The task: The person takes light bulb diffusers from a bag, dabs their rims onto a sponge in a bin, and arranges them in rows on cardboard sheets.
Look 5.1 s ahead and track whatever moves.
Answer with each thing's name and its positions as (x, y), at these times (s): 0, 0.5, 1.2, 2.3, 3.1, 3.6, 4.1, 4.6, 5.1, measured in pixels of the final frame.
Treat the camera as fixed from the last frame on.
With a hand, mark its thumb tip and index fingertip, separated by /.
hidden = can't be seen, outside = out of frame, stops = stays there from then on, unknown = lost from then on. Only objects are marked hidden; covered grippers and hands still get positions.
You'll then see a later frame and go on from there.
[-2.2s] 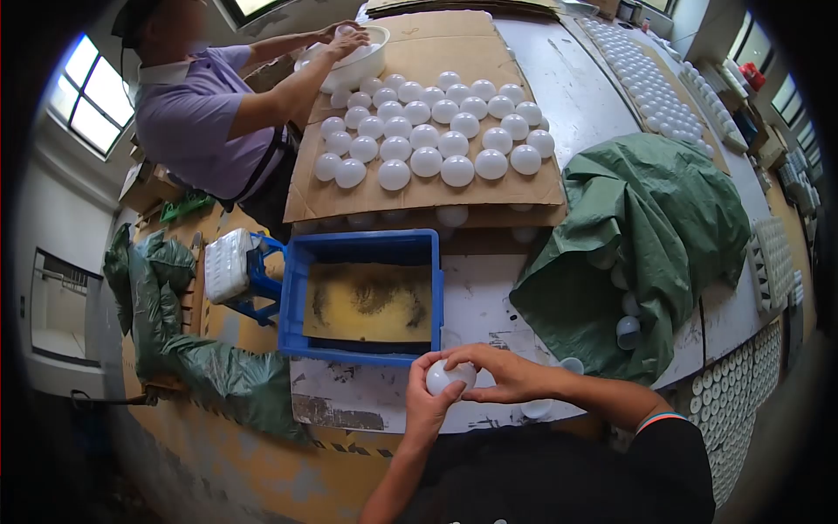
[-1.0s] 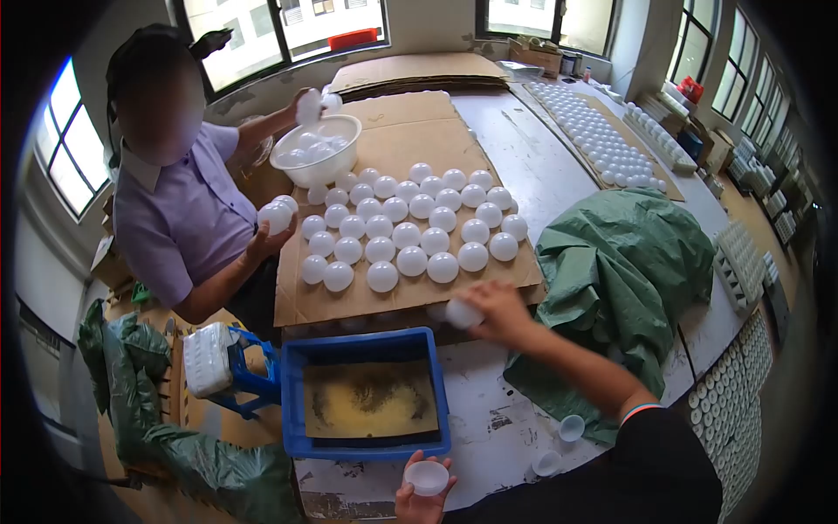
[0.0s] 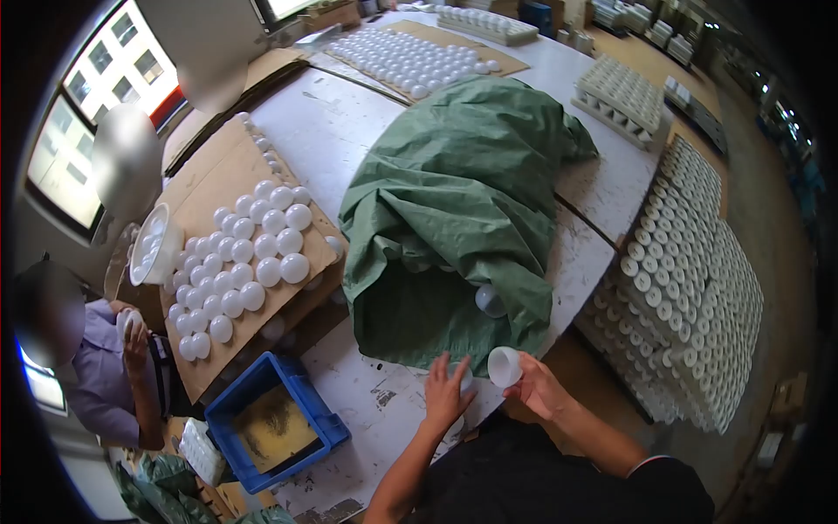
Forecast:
white bulb diffuser: (504, 367) (354, 405) (262, 387) hidden hidden hidden hidden hidden hidden
white bulb diffuser: hidden hidden (424, 425) (359, 402) (313, 461) (289, 438) (305, 235) (276, 215) (248, 196)
white bulb diffuser: hidden hidden hidden hidden (339, 489) (300, 488) (325, 449) hidden hidden
white bulb diffuser: (462, 380) hidden hidden hidden hidden (320, 509) hidden hidden hidden
left hand: (469, 389)/(464, 358) (457, 425)/(457, 408) (432, 437)/(413, 411) (356, 400)/(373, 379) (337, 483)/(336, 468) (307, 504)/(310, 488) (321, 467)/(327, 455) unknown
right hand: (514, 372)/(502, 357) (335, 442)/(313, 406) (241, 409)/(218, 386) (307, 356)/(284, 354) (326, 474)/(301, 444) (299, 438)/(281, 433) (314, 250)/(307, 217) unknown

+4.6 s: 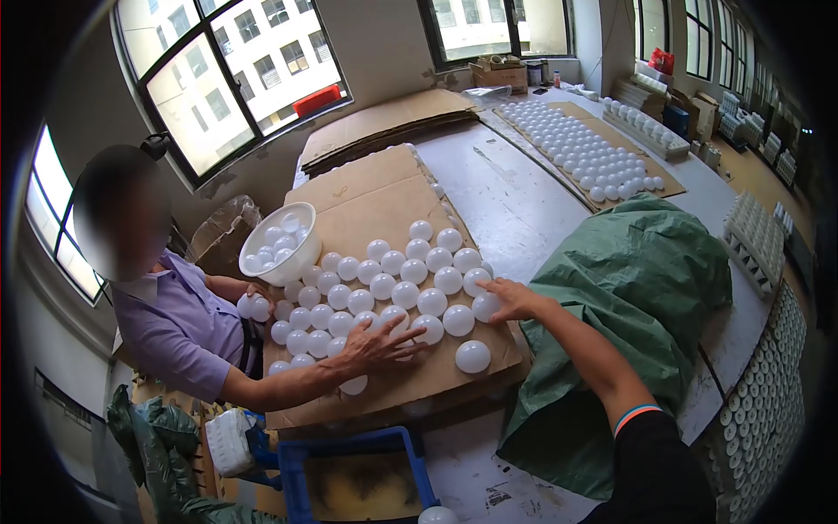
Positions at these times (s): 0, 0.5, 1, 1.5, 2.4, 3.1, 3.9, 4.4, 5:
white bulb diffuser: (484, 296) (460, 262) (460, 262) (460, 262) hidden hidden hidden hidden hidden
white bulb diffuser: hidden hidden hidden (453, 487) outside (372, 504) (416, 376) (417, 360) (417, 360)
white bulb diffuser: hidden hidden hidden hidden outside outside outside outside (386, 497)

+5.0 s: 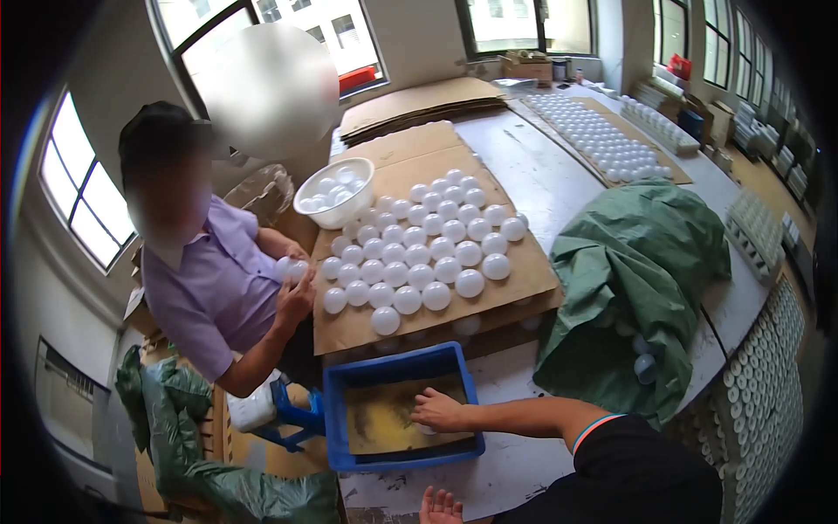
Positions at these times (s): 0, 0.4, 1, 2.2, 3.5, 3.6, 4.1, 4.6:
white bulb diffuser: (427, 424) (432, 421) (418, 422) (527, 252) stops
left hand: (424, 502)/(433, 488) (454, 473)/(461, 464) (461, 463)/(465, 457) unknown
right hand: (430, 422)/(421, 417) (448, 417)/(431, 406) (432, 422)/(415, 406) (656, 338)/(657, 335) (587, 323)/(583, 316) (617, 339)/(614, 332) (641, 337)/(639, 328) (609, 372)/(611, 345)

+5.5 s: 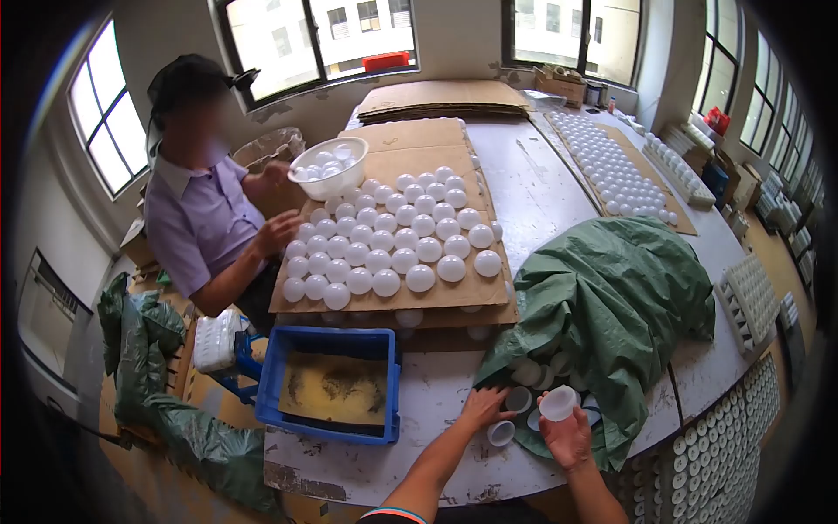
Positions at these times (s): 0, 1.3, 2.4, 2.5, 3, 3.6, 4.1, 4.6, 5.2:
white bulb diffuser: (558, 403) (475, 287) (468, 276) stops
white bulb diffuser: (500, 432) (500, 432) (375, 405) (372, 404) (365, 376) (442, 288) stops
white bulb diffuser: hidden hidden (397, 515) (387, 517) (413, 495) (407, 454) (394, 461) (346, 407) (494, 290)
white bulb diffuser: hidden hidden hidden hidden hidden hidden (388, 494) (354, 490) (415, 451)
left hand: (516, 416)/(514, 388) (448, 444)/(451, 429) (394, 496)/(418, 499) (384, 498)/(406, 503) (397, 486)/(404, 482) (396, 450)/(412, 447) (365, 466)/(388, 464) (333, 475)/(350, 472) (397, 439)/(416, 442)
right hand: (575, 406)/(559, 390) (463, 296)/(468, 271) (353, 413)/(336, 387) (355, 411)/(337, 390) (360, 377)/(346, 349) (426, 392)/(412, 367) (405, 473)/(378, 442) (349, 412)/(339, 394) (490, 296)/(499, 274)

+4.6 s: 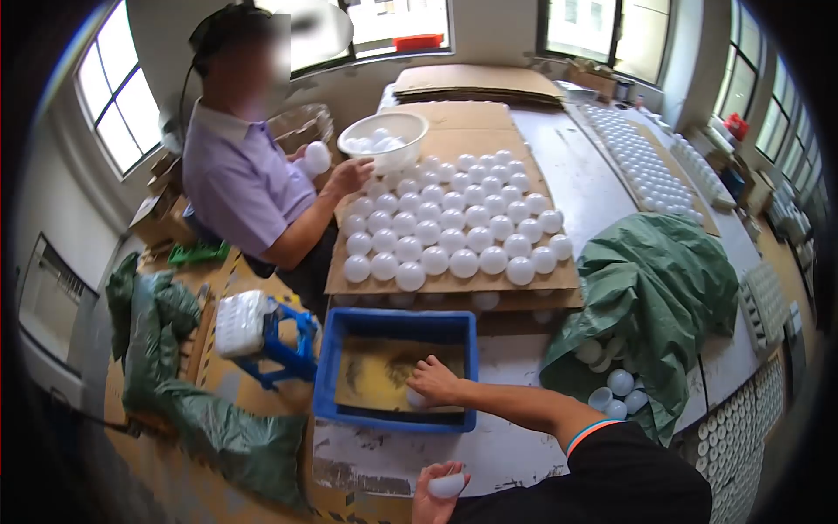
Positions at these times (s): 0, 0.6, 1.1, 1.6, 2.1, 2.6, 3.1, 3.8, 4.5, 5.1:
white bulb diffuser: (416, 396) (568, 275) stops
white bulb diffuser: (446, 485) (501, 437) (485, 421) (501, 419) (500, 436) (460, 457) (471, 462) (453, 437) (354, 313) (354, 319)
left hand: (424, 472)/(440, 466) (485, 425)/(500, 427) (476, 405)/(486, 405) (492, 374)/(495, 375) (488, 397)/(494, 398) (445, 418)/(453, 420) (459, 427)/(464, 426) (435, 402)/(444, 401) (341, 291)/(345, 291) (344, 294)/(347, 298)
right hand: (423, 401)/(412, 382) (568, 281)/(576, 260) (586, 260)/(589, 248) (583, 275)/(583, 267) (600, 364)/(592, 368) (637, 354)/(630, 343) (606, 393)/(602, 379) (628, 314)/(617, 303) (573, 254)/(569, 257) (569, 246)/(567, 249)

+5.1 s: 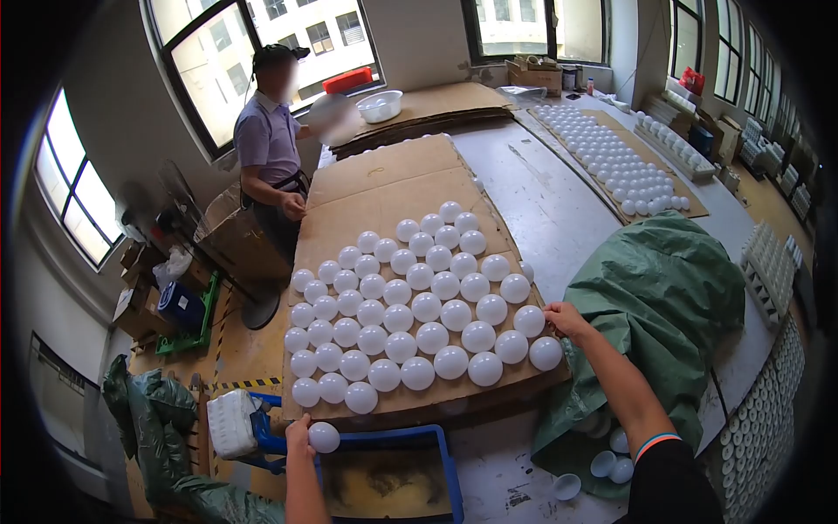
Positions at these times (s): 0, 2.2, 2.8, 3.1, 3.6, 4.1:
white bulb diffuser: (323, 436) hidden hidden (532, 412) (537, 386) (566, 399)
large cardboard sheet: (399, 249) hidden (470, 245) (496, 242) (542, 267) (579, 287)

